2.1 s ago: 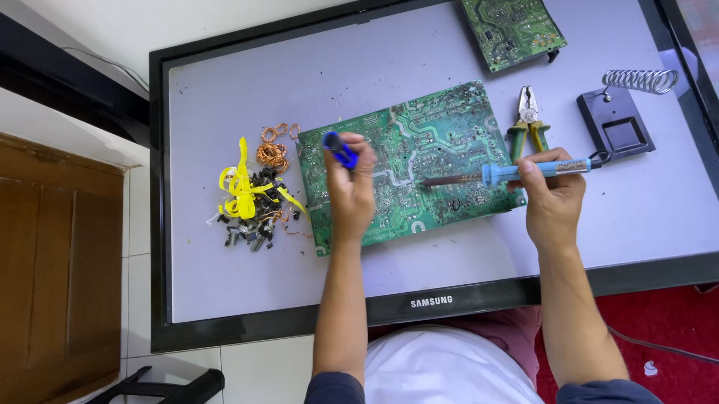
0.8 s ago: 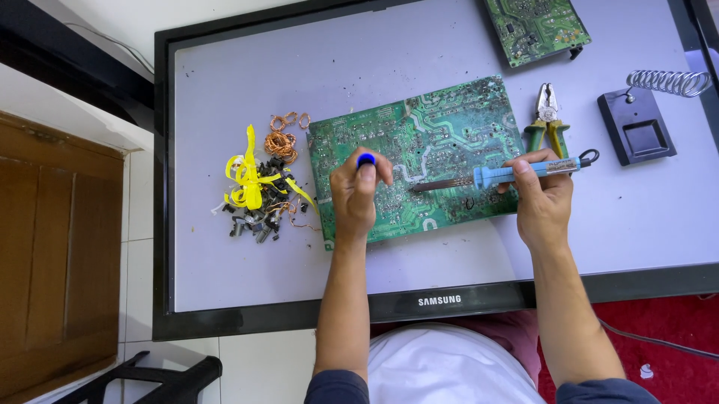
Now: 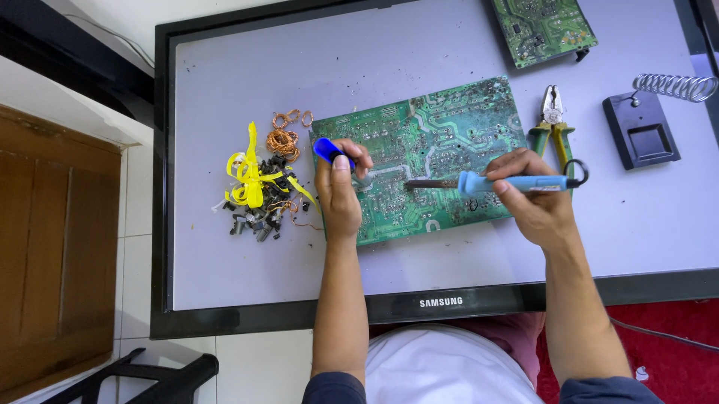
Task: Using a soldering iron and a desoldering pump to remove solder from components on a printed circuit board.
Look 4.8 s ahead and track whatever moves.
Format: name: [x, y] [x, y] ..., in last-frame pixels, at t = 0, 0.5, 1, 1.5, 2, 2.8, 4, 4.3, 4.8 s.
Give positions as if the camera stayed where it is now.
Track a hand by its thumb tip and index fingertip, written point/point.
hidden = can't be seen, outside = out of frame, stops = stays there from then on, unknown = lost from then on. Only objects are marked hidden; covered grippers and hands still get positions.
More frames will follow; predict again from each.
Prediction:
light blue soldering iron: [483, 184] [463, 191] [478, 201] [505, 183] [494, 175] [491, 175] [462, 156] [481, 189] [500, 185]
blue and silver desoldering pump: [345, 162] [349, 164] [372, 164] [375, 165] [345, 177] [358, 161] [339, 167] [366, 169] [377, 168]
left hand: [340, 158]/[359, 156] [366, 153]/[347, 137] [387, 156]/[373, 144] [389, 160]/[383, 153] [300, 185]/[356, 180] [363, 158]/[384, 155] [347, 155]/[328, 140] [378, 157]/[364, 143] [393, 161]/[385, 156]
right hand: [493, 183]/[492, 179] [466, 205]/[461, 198] [493, 224]/[484, 213] [522, 184]/[521, 177] [518, 164]/[521, 163] [515, 163]/[518, 160] [458, 151]/[469, 144] [487, 191]/[490, 181] [518, 178]/[521, 173]

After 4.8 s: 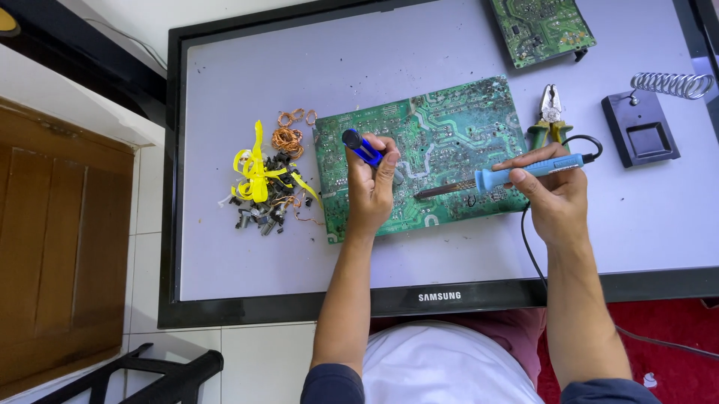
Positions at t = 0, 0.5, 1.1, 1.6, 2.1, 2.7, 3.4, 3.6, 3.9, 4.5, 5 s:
light blue soldering iron: [497, 178] [488, 172] [480, 172] [455, 167] [445, 181] [446, 160] [484, 160] [485, 165] [504, 166] [496, 170] [485, 170]
blue and silver desoldering pump: [376, 160] [346, 181] [358, 164] [352, 164] [355, 159] [346, 167] [365, 163] [365, 165] [367, 164] [365, 165] [329, 163]
left hand: [392, 154]/[384, 149] [311, 182]/[358, 183] [362, 160]/[379, 165] [353, 159]/[375, 165] [356, 157]/[377, 153] [341, 164]/[354, 150] [380, 158]/[367, 143] [378, 159]/[364, 143] [380, 158]/[368, 143] [379, 159]/[374, 151] [340, 152]/[331, 143]
right hand: [514, 171]/[518, 167] [508, 159]/[511, 158] [489, 162]/[503, 159] [450, 159]/[466, 155] [440, 186]/[451, 180] [442, 147]/[459, 148] [486, 143]/[504, 152] [493, 147]/[503, 152] [518, 155]/[525, 154] [512, 158]/[519, 158] [500, 157]/[506, 157]

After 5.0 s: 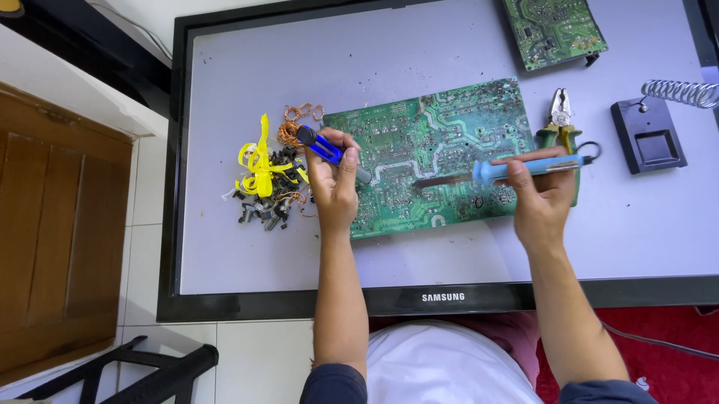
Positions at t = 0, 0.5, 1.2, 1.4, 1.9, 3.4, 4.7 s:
light blue soldering iron: [495, 172] [482, 174] [486, 173] [478, 174] [483, 171] [462, 177] [461, 173]
right hand: [512, 159]/[518, 159] [497, 161]/[503, 162] [504, 160]/[511, 161] [495, 161]/[501, 162] [496, 158]/[502, 157] [470, 170]/[482, 167] [474, 162]/[481, 160]

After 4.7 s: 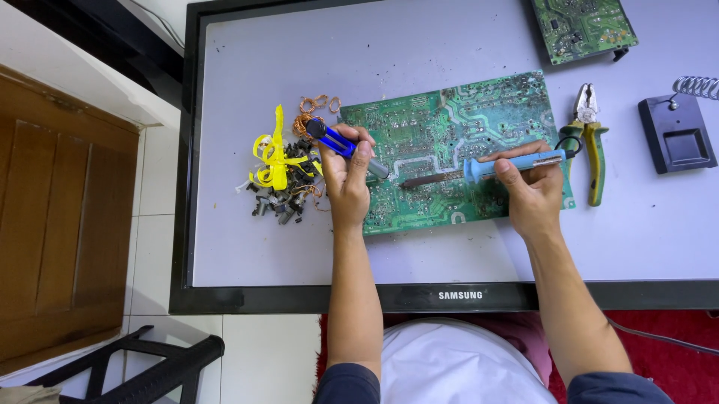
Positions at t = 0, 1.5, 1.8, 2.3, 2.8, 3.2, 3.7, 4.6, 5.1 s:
light blue soldering iron: [484, 169] [479, 169] [478, 170] [482, 168] [488, 166] [478, 166] [478, 166] [479, 166] [454, 164]
right hand: [499, 159]/[505, 156] [490, 159]/[498, 157] [491, 160]/[497, 157] [495, 158]/[501, 157] [501, 152]/[509, 152] [491, 156]/[498, 154] [491, 155]/[499, 153] [489, 155]/[498, 153] [447, 163]/[457, 154]

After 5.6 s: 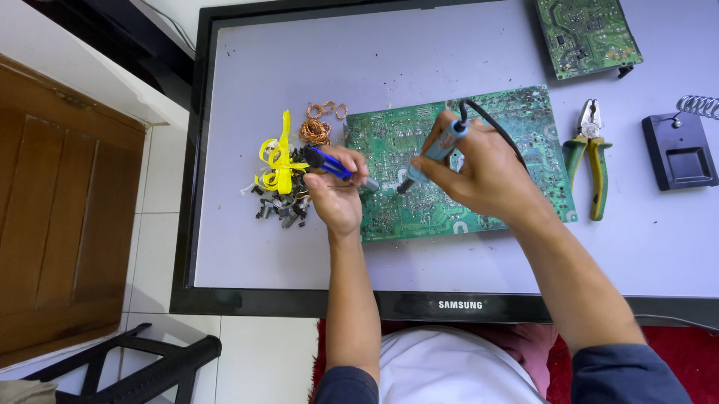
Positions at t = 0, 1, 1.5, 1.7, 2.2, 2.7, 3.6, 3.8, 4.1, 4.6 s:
light blue soldering iron: [428, 160] [445, 172] [477, 163] [481, 179] [498, 179] [488, 171] [490, 174] [486, 175] [489, 175] [489, 169]
blue and silver desoldering pump: [347, 174] [365, 162] [353, 172] [364, 173] [378, 171] [342, 173] [345, 177] stops
left hand: [300, 175]/[351, 169] [367, 158]/[388, 150] [354, 168]/[361, 153] [380, 166]/[369, 150] [395, 167]/[394, 159] [337, 168]/[345, 157] [307, 179]/[347, 169] stops
right hand: [420, 164]/[425, 155] [436, 177]/[440, 168] [477, 157]/[485, 152] [484, 180]/[489, 172] [504, 173]/[512, 167] [503, 158]/[514, 155] [504, 162]/[517, 159] [500, 165]/[512, 160] [504, 164]/[515, 161] [506, 156]/[515, 154]

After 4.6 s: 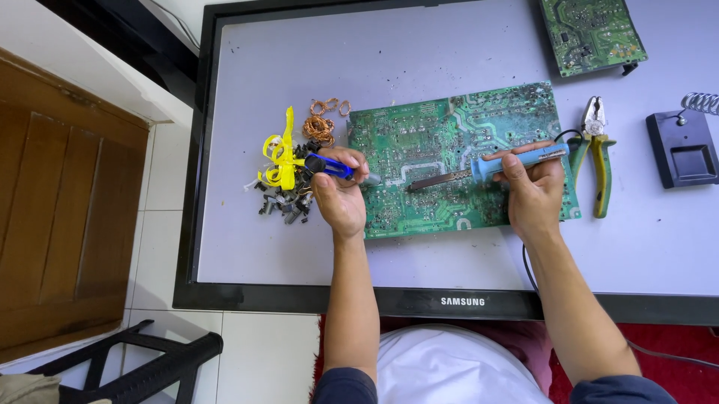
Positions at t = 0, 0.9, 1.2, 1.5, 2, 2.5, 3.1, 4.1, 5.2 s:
light blue soldering iron: [492, 166] [465, 167] [448, 163] [424, 167] [419, 150] [485, 160] [490, 164] [481, 164] [449, 160]
blue and silver desoldering pump: [349, 173] [350, 171] [347, 169] [337, 166] [347, 167] [363, 168] [361, 165] [339, 167] [350, 166]
left hand: [314, 174]/[352, 167] [315, 172]/[353, 166] [328, 165]/[351, 159] [348, 154]/[327, 146] [355, 155]/[341, 144] [373, 156]/[362, 146] [359, 159]/[382, 165] [339, 162]/[334, 147] [360, 156]/[345, 144]
right hand: [510, 153]/[519, 151] [467, 171]/[478, 157] [441, 168]/[445, 155] [418, 175]/[423, 160] [405, 152]/[426, 138] [492, 152]/[502, 143] [497, 157]/[508, 149] [483, 160]/[496, 150] [435, 159]/[456, 155]

